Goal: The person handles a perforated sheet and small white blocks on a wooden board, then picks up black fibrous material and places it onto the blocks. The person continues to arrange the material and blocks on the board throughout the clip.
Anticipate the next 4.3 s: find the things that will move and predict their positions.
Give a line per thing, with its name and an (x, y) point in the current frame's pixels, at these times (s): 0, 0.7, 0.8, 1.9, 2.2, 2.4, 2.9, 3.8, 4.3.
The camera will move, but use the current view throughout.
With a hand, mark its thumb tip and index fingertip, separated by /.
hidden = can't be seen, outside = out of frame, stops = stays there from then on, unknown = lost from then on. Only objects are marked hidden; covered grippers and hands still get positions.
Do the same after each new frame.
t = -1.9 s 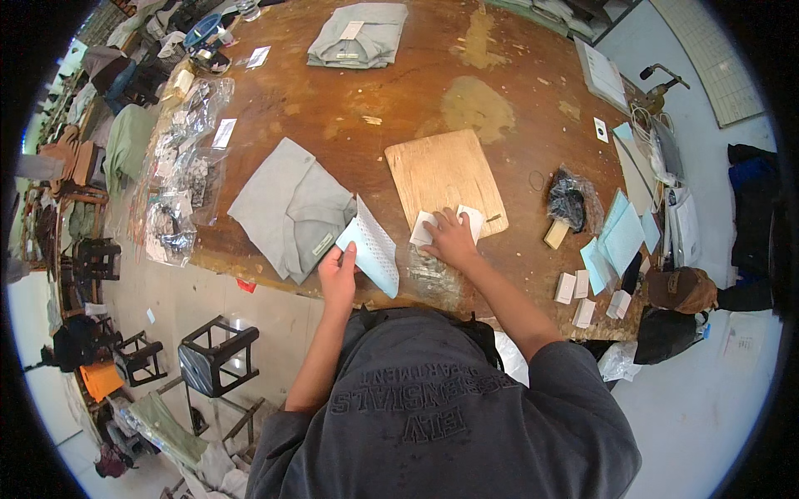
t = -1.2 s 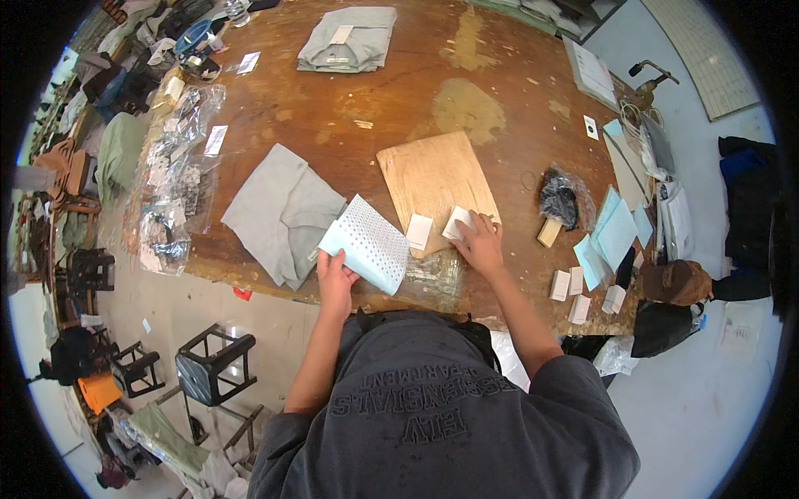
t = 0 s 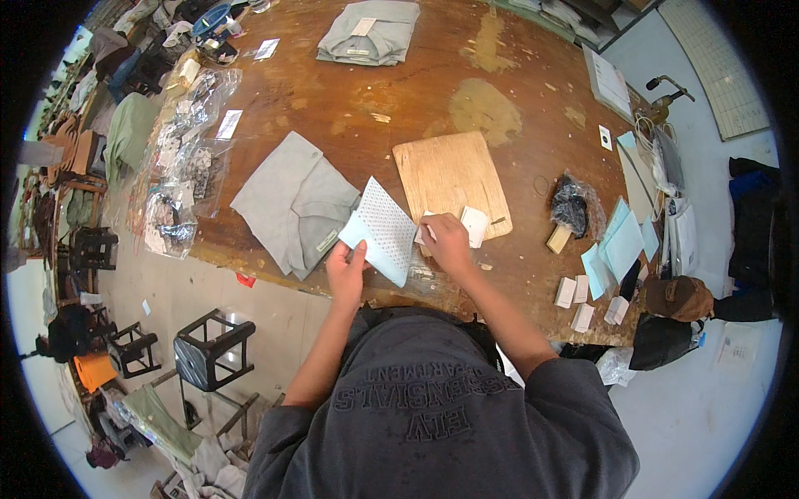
small white tag: (424, 228) (426, 228) (427, 227) (475, 226) stops
right hand: (423, 229)/(423, 222) (427, 243)/(430, 223) (426, 245)/(429, 226) (414, 248)/(414, 235) (382, 239)/(386, 229) (388, 237)/(390, 230) (394, 238)/(395, 231) (429, 241)/(431, 221) (426, 244)/(426, 229)

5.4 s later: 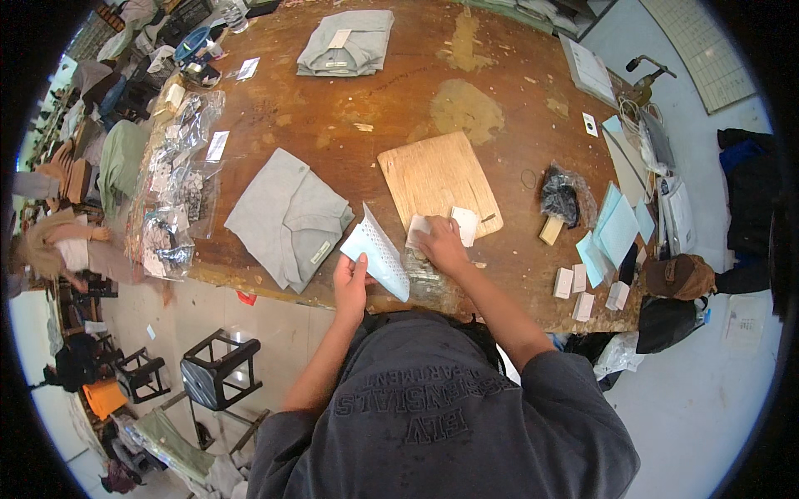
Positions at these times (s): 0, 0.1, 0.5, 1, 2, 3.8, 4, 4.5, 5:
light blue dotted sticker sheet: (376, 253) (376, 252) (381, 251) (373, 236) (352, 250) (355, 239) (353, 240) (356, 234) (351, 244)
small white tag: (418, 231) (429, 227) (459, 222) (463, 226) (463, 226) hidden hidden hidden hidden
left hand: (364, 255)/(364, 244) (361, 256)/(360, 245) (373, 258)/(366, 242) (377, 256)/(371, 243) (345, 261)/(335, 246) (361, 262)/(346, 244) (364, 259)/(352, 241) (353, 259)/(341, 242) (351, 261)/(338, 244)
right hand: (418, 248)/(419, 233) (427, 244)/(428, 227) (449, 237)/(453, 222) (388, 255)/(388, 246) (422, 248)/(419, 238) (373, 263)/(373, 252) (375, 256)/(374, 248) (421, 238)/(417, 232) (420, 243)/(422, 226)

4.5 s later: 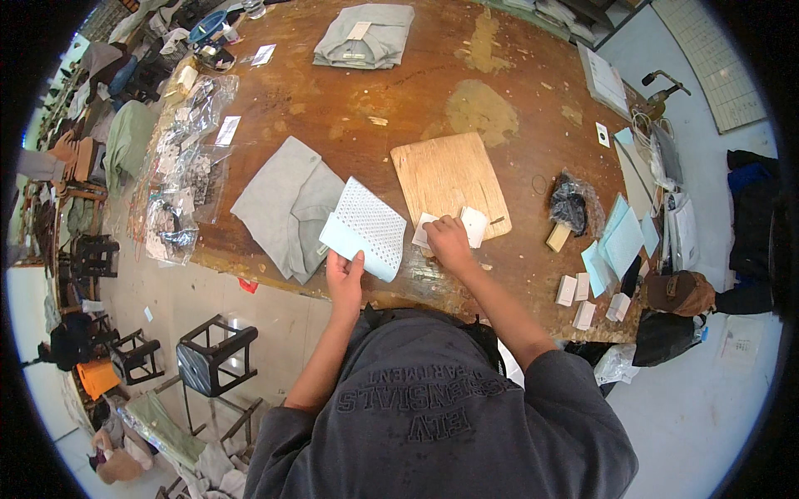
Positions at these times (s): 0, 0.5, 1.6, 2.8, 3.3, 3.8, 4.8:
small white tag: (423, 230) (424, 230) (466, 224) (473, 226) stops
right hand: (430, 236)/(426, 229) (428, 241)/(430, 224) (459, 242)/(466, 225) (426, 235)/(425, 230) (423, 242)/(424, 228) (417, 249)/(422, 228) (427, 246)/(431, 229)

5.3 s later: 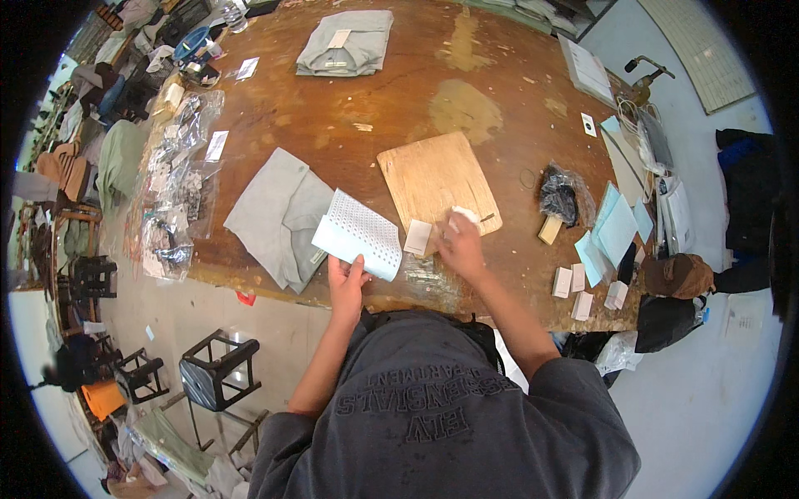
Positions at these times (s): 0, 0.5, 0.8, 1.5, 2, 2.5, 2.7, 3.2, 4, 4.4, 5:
light blue dotted sticker sheet: (360, 235) (352, 235) (355, 230) (359, 228) (347, 245) (351, 239) (347, 238) (353, 238) (348, 231) (350, 229) (354, 225)
small white tag: (417, 237) (417, 237) (417, 237) (417, 237) (417, 237) (414, 235) (415, 233) (459, 223) stops
right hand: (436, 240)/(440, 226) (382, 256)/(382, 248) (385, 255)/(385, 248) (389, 255)/(390, 247) (421, 249)/(416, 241) (412, 250)/(413, 232) (412, 250)/(413, 234) (457, 239)/(462, 219) (382, 261)/(384, 251) (385, 257)/(384, 248) (388, 255)/(388, 247)

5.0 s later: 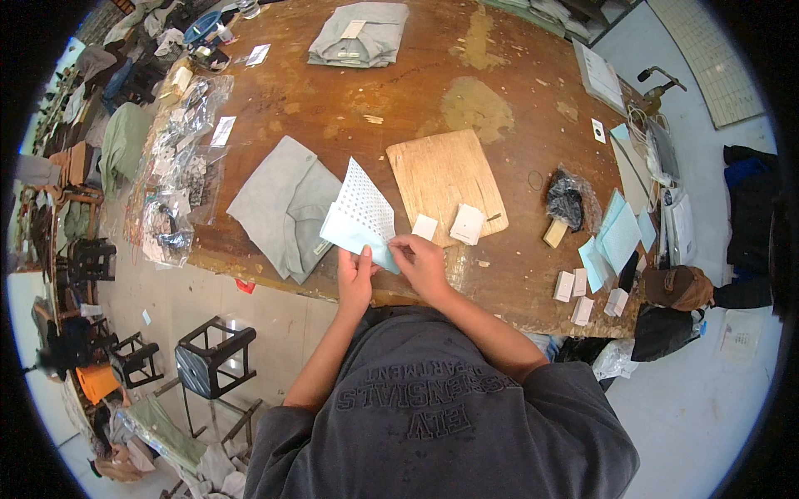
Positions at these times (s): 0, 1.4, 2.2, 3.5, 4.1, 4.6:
light blue dotted sticker sheet: (361, 217) (348, 235) (349, 237) (358, 226) (359, 230) (366, 219)
small white tag: (424, 227) (423, 234) (461, 220) (468, 224) stops
left hand: (365, 247)/(358, 231) (348, 249)/(338, 233) (348, 254)/(337, 237) (354, 250)/(343, 234) stops
right hand: (394, 249)/(395, 242) (418, 252)/(419, 238) (455, 237)/(460, 218) (389, 257)/(391, 248) (392, 257)/(393, 250) (387, 259)/(393, 254)

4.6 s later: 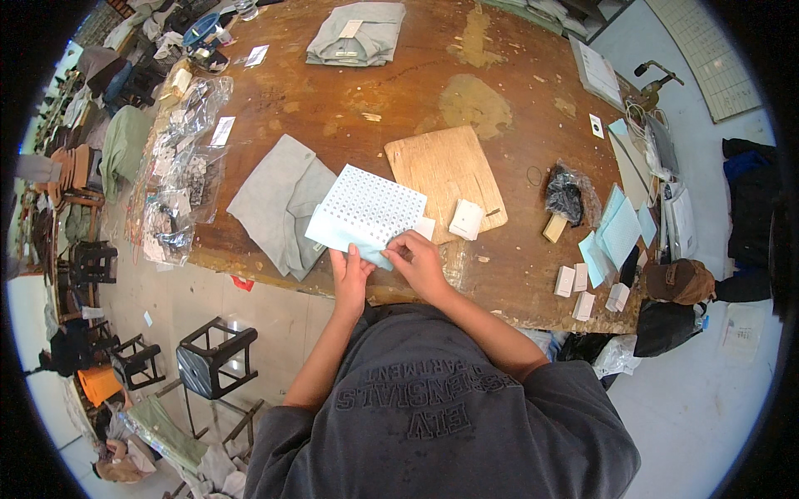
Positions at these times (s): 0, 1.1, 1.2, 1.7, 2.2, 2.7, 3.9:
light blue dotted sticker sheet: (365, 215) (339, 229) (338, 229) (341, 226) (343, 228) (343, 233) (623, 261)
small white tag: (426, 228) (426, 228) (426, 228) (421, 232) (419, 230) (442, 221) (491, 214)
left hand: (351, 245)/(342, 228) (331, 247)/(319, 234) (332, 246)/(320, 233) (333, 245)/(321, 231) (335, 245)/(325, 231) (336, 250)/(326, 235) (472, 233)/(456, 195)
right hand: (386, 254)/(392, 249) (425, 235)/(426, 229) (426, 242)/(427, 232) (420, 254)/(423, 239) (414, 249)/(416, 227) (436, 239)/(442, 219) (598, 267)/(604, 269)

